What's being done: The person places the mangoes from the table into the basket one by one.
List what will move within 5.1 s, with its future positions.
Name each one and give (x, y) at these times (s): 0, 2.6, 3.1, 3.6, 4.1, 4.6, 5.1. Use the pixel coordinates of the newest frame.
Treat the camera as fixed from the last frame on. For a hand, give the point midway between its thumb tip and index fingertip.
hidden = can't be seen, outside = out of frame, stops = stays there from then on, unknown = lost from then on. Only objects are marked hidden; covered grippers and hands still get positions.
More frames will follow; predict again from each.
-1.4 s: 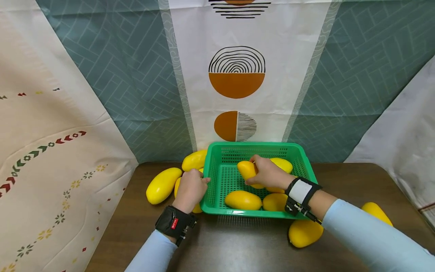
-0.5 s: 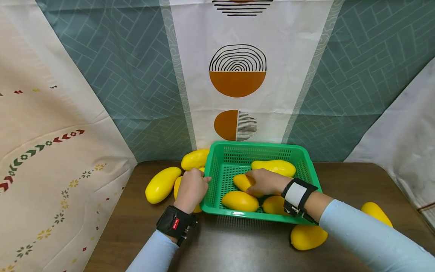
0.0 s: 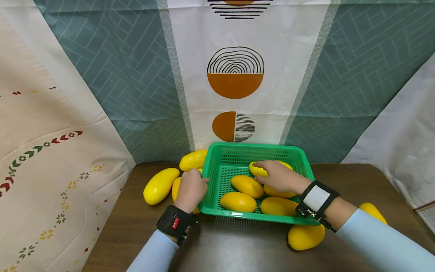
small yellow mango: (372, 214) (354, 205) (333, 159) (282, 148) (253, 149) (241, 157) (234, 160)
right hand: (252, 172) (353, 201) (331, 162) (280, 148) (252, 151) (240, 158) (233, 161)

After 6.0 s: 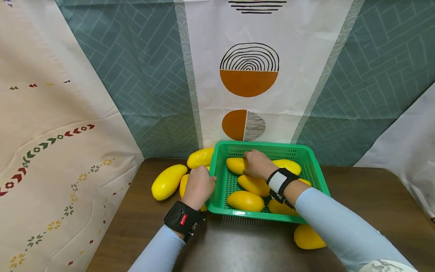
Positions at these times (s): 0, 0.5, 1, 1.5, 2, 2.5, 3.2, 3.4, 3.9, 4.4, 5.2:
plump yellow mango: (311, 237) (311, 237) (311, 237) (311, 237) (312, 237) (309, 235) (319, 238) (323, 237) (340, 232) (355, 199) (292, 166)
right hand: (241, 166) (253, 163) (280, 175) (298, 207) (301, 245) (304, 246) (316, 241) (321, 241) (339, 235) (352, 203) (291, 167)

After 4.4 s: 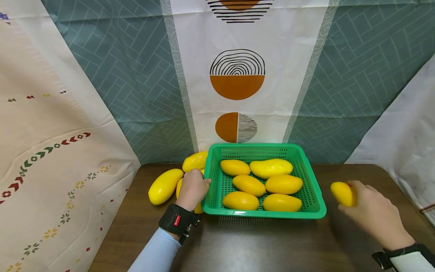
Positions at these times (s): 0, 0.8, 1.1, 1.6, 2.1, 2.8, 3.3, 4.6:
plump yellow mango: (345, 194) (283, 164) (269, 162) (252, 164) (229, 167) (224, 174) (222, 184) (224, 185)
right hand: (341, 197) (281, 165) (267, 164) (249, 165) (228, 173) (222, 179) (222, 182) (310, 163)

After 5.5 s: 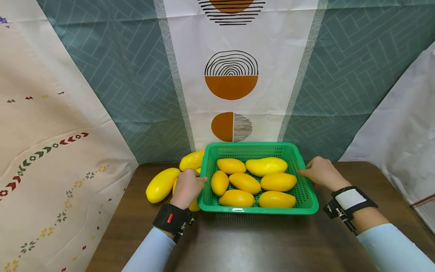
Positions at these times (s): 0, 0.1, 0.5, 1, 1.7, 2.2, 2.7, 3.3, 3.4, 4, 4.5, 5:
large glossy yellow mango: (162, 185) (162, 185) (164, 184) (167, 183) (167, 181) (164, 184) (169, 165) (217, 144) (224, 144) (238, 155) (233, 156) (233, 156)
left hand: (202, 179) (201, 178) (176, 166) (157, 174) (161, 184) (159, 190) (164, 171) (208, 147) (214, 146) (228, 155) (225, 158) (224, 155)

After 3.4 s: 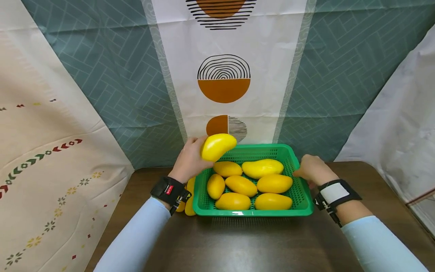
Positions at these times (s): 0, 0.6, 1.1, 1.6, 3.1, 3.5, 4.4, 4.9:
large glossy yellow mango: (218, 147) (232, 157) (227, 159) stops
small oval yellow mango: (180, 205) (180, 205) (180, 205) (180, 205) (180, 205) (180, 194) (176, 194) (172, 180)
left hand: (208, 149) (223, 157) (221, 160) (219, 158) (172, 177) (171, 186) (172, 196) (168, 180)

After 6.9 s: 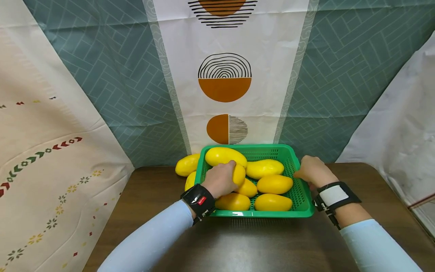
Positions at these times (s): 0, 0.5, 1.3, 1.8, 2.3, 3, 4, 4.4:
small oval yellow mango: (237, 176) (237, 178) (231, 182) stops
long yellow mango: (189, 165) (189, 165) (189, 165) (189, 165) (189, 160) (189, 161) (175, 164) (181, 149)
left hand: (235, 177) (235, 183) (212, 146) (188, 145) (189, 155) (186, 163) (167, 163) (173, 147)

